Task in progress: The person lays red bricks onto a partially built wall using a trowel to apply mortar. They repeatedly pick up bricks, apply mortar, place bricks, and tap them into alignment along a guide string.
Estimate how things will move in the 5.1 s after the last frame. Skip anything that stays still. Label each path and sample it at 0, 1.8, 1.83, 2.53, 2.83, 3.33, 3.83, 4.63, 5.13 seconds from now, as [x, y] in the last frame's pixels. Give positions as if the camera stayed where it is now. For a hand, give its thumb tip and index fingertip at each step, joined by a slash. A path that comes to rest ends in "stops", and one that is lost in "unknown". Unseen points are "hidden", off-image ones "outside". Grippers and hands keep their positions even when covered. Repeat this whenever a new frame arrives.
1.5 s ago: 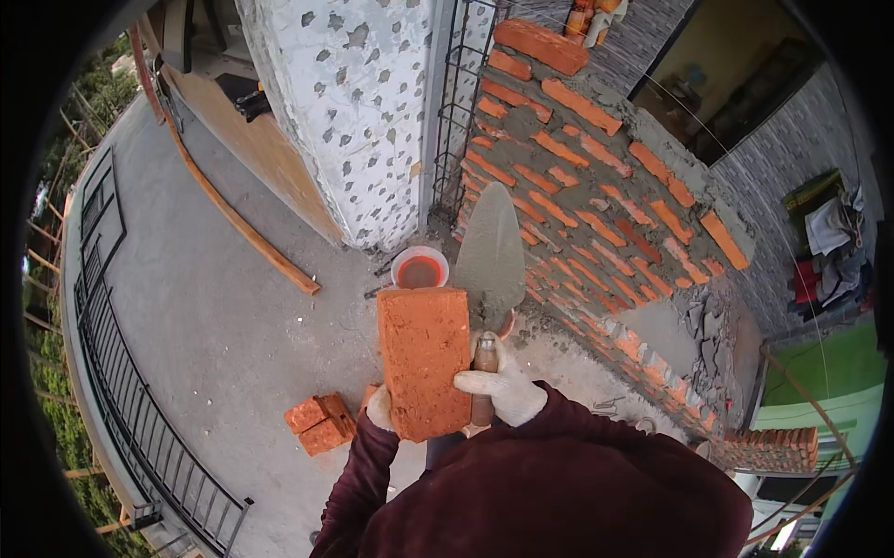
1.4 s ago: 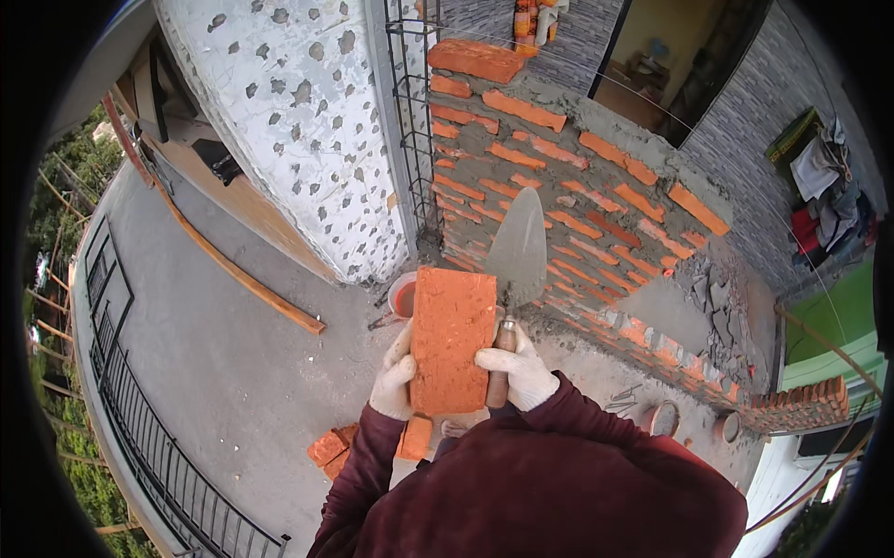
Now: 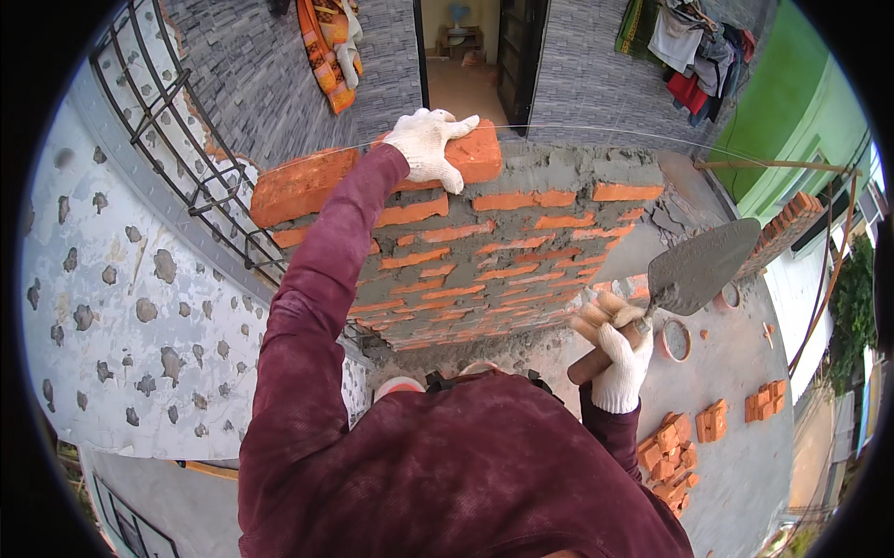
steel trowel with wooden handle: [677, 286] [459, 77] [459, 72] [459, 75] [477, 60] [409, 14] [379, 43] [462, 31] [457, 29]
whole red brick: [444, 156] [445, 168] [446, 166] [439, 166] [419, 183] [429, 186] [427, 206] [432, 178] [436, 168]
left hand: [453, 188]/[472, 117] [389, 198]/[385, 135] [389, 197]/[385, 135] [400, 199]/[389, 135] [415, 205]/[387, 165] [419, 206]/[378, 180] [416, 214]/[372, 189] [451, 193]/[407, 169] [458, 184]/[414, 160]
right hand: [607, 330]/[619, 318] [446, 55]/[450, 68] [447, 47]/[450, 61] [453, 33]/[450, 50] [483, 18]/[474, 39] [445, 88]/[427, 79] [441, 115]/[423, 107] [469, 68]/[457, 70] [449, 66]/[441, 72]

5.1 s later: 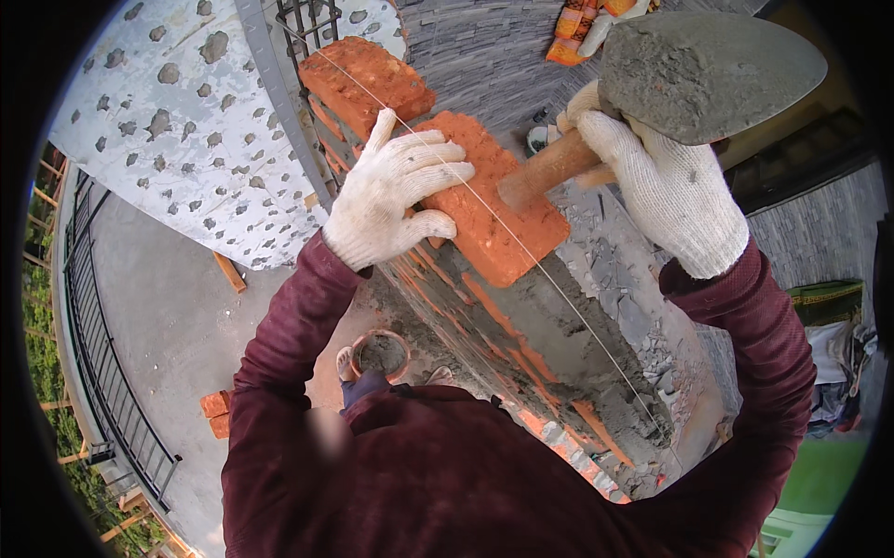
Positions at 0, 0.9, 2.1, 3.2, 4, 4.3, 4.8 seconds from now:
steel trowel with wooden handle: [664, 86] [656, 92] [427, 336] [397, 340] [402, 362] [406, 394] [429, 446]
left hand: [461, 243]/[463, 168] [453, 230]/[455, 175] [316, 324]/[321, 310] [362, 486]/[352, 470] [346, 483]/[340, 468] [341, 466]/[334, 451] [289, 423]/[281, 415]
right hand: [592, 117]/[580, 113] [578, 119]/[566, 119] [422, 384]/[437, 379] [411, 348]/[415, 345] [410, 386]/[415, 383] [416, 423]/[425, 412] [432, 462]/[428, 442]

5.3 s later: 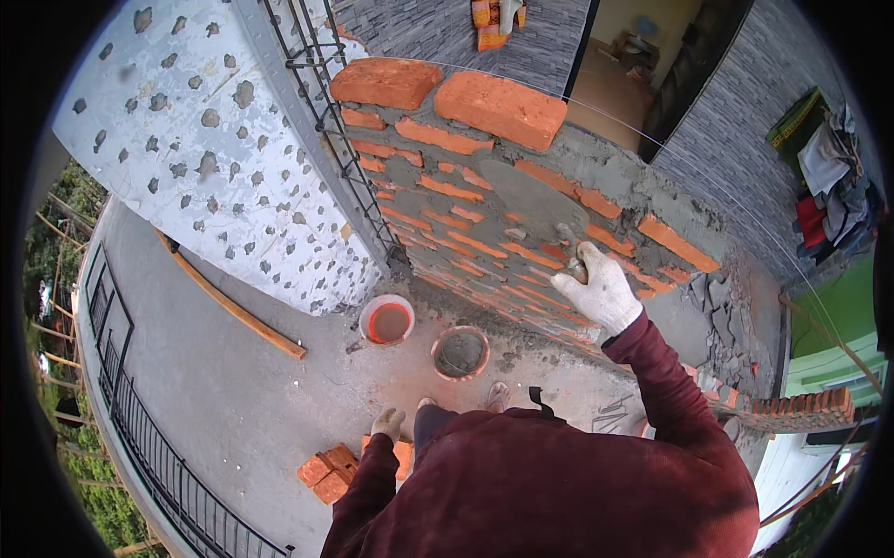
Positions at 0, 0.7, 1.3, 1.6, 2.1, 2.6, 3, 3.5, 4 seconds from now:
steel trowel with wooden handle: [556, 226] [542, 199] [507, 219] [575, 204] [593, 215] [575, 271] [527, 312] [584, 401] [523, 407]
left hand: [404, 412]/[396, 409] [361, 371]/[356, 368] [372, 381]/[371, 381] [381, 365]/[380, 361] [377, 387]/[375, 380] [404, 419]/[399, 415] [449, 515]/[437, 518] [351, 477]/[344, 505] [346, 469]/[342, 501]
right hand: [561, 275]/[579, 260] [556, 248]/[567, 238] [521, 260]/[534, 244] [572, 254]/[583, 243] [596, 268]/[604, 263] [567, 308]/[577, 298] [545, 336]/[549, 318] [598, 415]/[603, 409] [539, 425]/[543, 421]

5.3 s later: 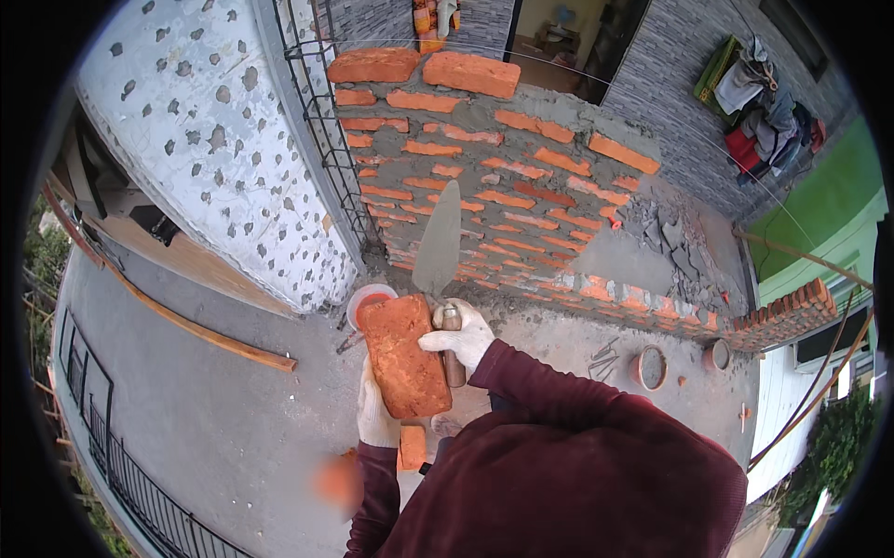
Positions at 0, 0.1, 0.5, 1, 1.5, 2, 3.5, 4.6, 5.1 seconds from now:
steel trowel with wooden handle: [439, 259] [474, 234] [627, 171] [686, 250] [673, 250] [724, 137] [571, 42] [588, 62] [585, 66]
whole red brick: [407, 356] [427, 324] [562, 170] [576, 103] stops
left hand: [375, 385]/[378, 351] [418, 360]/[395, 311] [549, 221]/[521, 141] [559, 118]/[593, 87] [559, 106]/[589, 85] [563, 112]/[581, 79] [535, 102]/[536, 79] stops
right hand: [422, 339]/[436, 324] [441, 310]/[463, 297] [585, 200]/[584, 195] [642, 249]/[647, 248] [633, 256]/[633, 260] [708, 162]/[689, 151] [573, 25]/[578, 28] [590, 39]/[594, 40] [588, 41]/[592, 46]

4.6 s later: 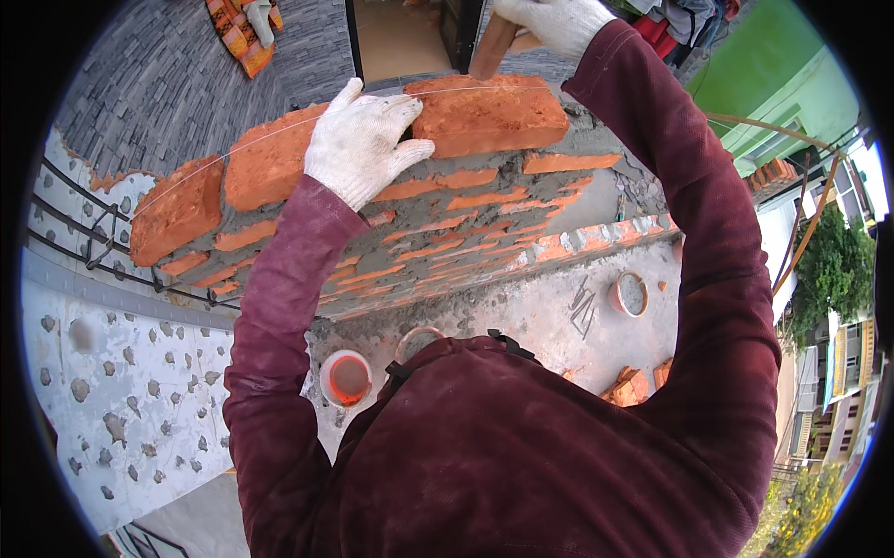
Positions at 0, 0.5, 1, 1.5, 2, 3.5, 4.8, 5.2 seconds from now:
steel trowel with wooden handle: [493, 42] [490, 51] [638, 153] [526, 202] hidden [504, 374] [631, 399] [639, 374]
left hand: [422, 147]/[406, 103] [427, 144]/[411, 99] [412, 196]/[413, 157] [471, 195]/[442, 128] [520, 452]/[514, 457] [639, 325]/[634, 329] [661, 382]/[664, 382] [637, 395]/[650, 393]
right hand: [488, 1]/outside [486, 7]/[492, 10] [651, 213]/[637, 209] [551, 247]/[559, 234] [595, 293]/[598, 285] [506, 351]/[496, 353] [646, 380]/[639, 380] [658, 364]/[653, 360]

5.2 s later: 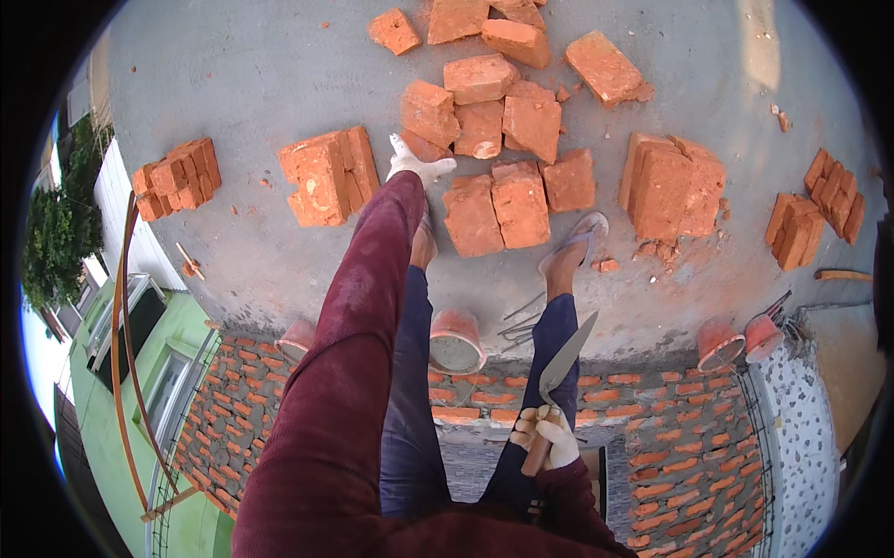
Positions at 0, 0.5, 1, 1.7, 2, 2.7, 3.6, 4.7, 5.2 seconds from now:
steel trowel with wooden handle: [562, 365] [577, 361] [575, 347] [573, 352] [578, 348] [567, 328] outside hidden hidden
small red brick fragment: [425, 148] [414, 171] [399, 210] [355, 71] [355, 71] [355, 71] [355, 71] hidden hidden
broken red half brick: [429, 112] [429, 112] [429, 112] [440, 117] [417, 125] [338, 323] outside [125, 463] [97, 431]
left hand: [455, 163]/[395, 137] [419, 183]/[400, 147] [384, 221]/[369, 166] [454, 122]/[430, 83] [408, 113]/[395, 119] [308, 295]/[374, 287] outside [110, 465]/[126, 473] [90, 438]/[99, 439]
right hand: [543, 424]/[544, 415] [557, 425]/[557, 414] [532, 418]/[536, 406] [549, 414]/[552, 406] [554, 415]/[558, 404] [501, 454]/[546, 405] outside unknown

